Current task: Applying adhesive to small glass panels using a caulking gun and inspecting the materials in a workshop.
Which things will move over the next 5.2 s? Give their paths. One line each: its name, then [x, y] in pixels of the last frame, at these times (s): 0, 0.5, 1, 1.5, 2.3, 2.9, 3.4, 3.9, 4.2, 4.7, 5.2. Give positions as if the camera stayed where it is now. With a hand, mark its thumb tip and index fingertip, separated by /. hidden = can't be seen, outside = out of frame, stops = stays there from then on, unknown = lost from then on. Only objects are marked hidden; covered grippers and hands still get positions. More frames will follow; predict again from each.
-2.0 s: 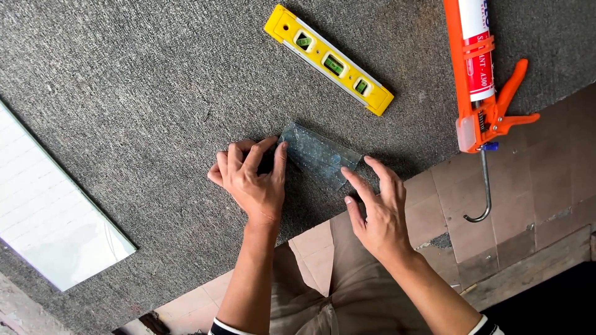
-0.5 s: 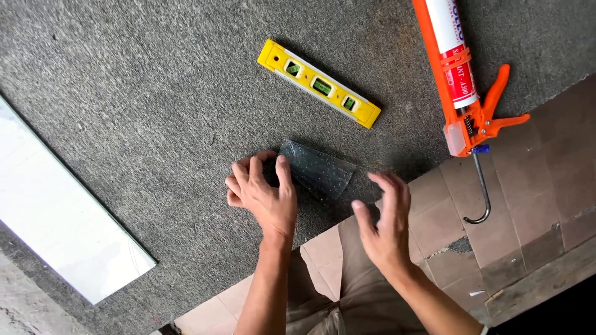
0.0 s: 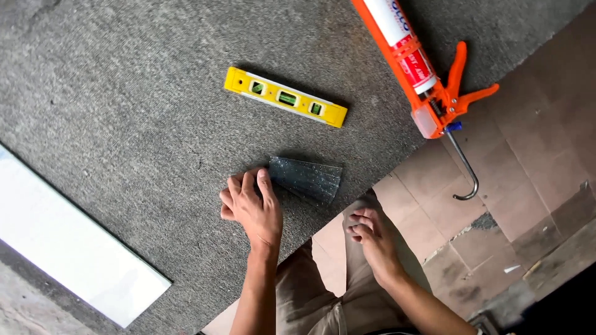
fan-shaped assembly of small textured glass panels: [305, 179] [325, 190] [326, 191] [324, 204] [301, 305] hidden hidden outside outside outside outside
left hand: [261, 173]/[267, 176] [280, 186]/[287, 186] [275, 192]/[286, 189] [254, 201]/[271, 191] outside/[205, 334] unknown
right hand: [356, 227]/[354, 216] [341, 225]/[339, 215] [336, 222]/[339, 220] [339, 232]/[344, 234] [383, 312]/[362, 299] unknown

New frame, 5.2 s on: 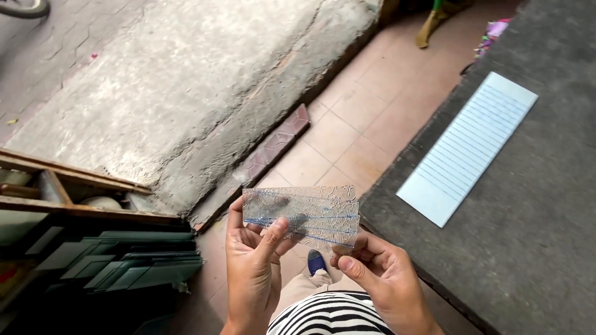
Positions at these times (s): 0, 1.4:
fan-shaped assembly of small textured glass panels: [302, 215] [247, 95]
left hand: [284, 220]/[257, 196] [235, 98]/[206, 92]
right hand: [339, 261]/[334, 248] [283, 116]/[278, 119]

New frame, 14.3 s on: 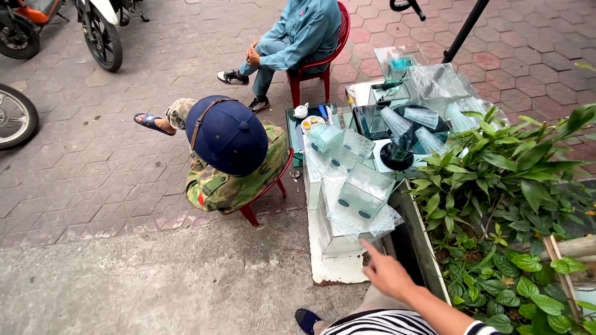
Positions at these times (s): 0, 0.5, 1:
right hand: [363, 272]/[358, 241] [352, 212]/[355, 175] [358, 243]/[357, 219]

